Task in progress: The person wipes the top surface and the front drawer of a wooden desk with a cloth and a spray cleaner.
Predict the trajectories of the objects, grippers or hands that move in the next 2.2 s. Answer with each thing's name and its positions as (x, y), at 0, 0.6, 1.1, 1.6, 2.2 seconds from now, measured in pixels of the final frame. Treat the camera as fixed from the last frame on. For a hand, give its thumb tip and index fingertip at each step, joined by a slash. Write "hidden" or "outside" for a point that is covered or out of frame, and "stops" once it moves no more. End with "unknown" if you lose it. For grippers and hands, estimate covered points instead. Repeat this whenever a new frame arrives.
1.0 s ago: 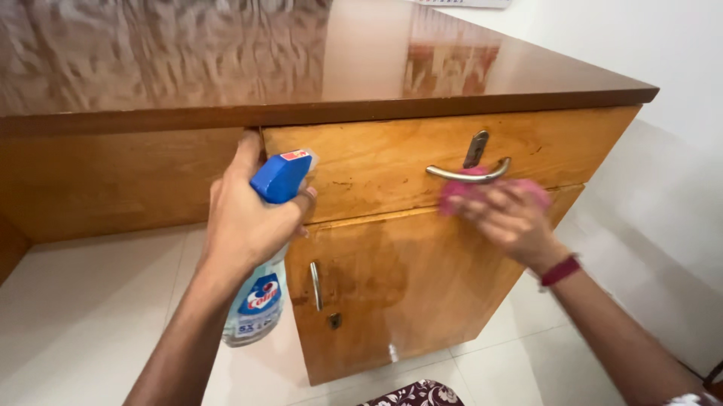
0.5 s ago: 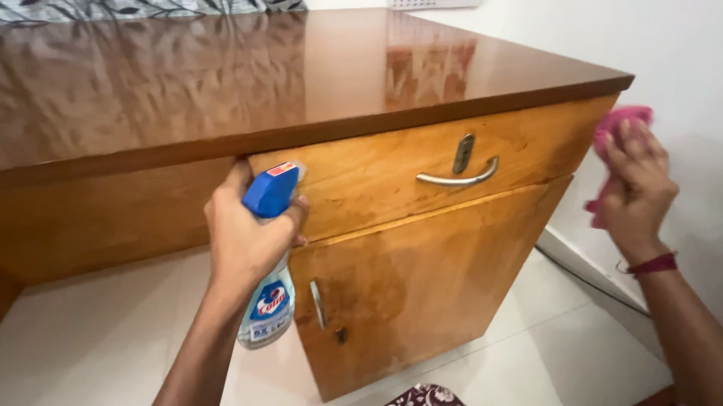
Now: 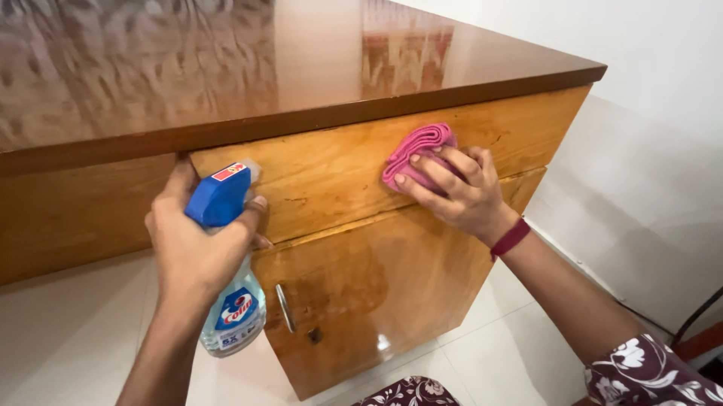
pink cloth: (420, 158) (450, 152) (490, 162) (432, 138) (574, 101)
left hand: (255, 196)/(226, 160) (262, 199)/(242, 171) (261, 197)/(241, 169) (263, 198)/(246, 169) (259, 203)/(240, 183)
right hand: (415, 180)/(396, 178) (443, 173)/(437, 159) (444, 169)/(434, 167) (411, 177)/(396, 155) (558, 133)/(535, 97)

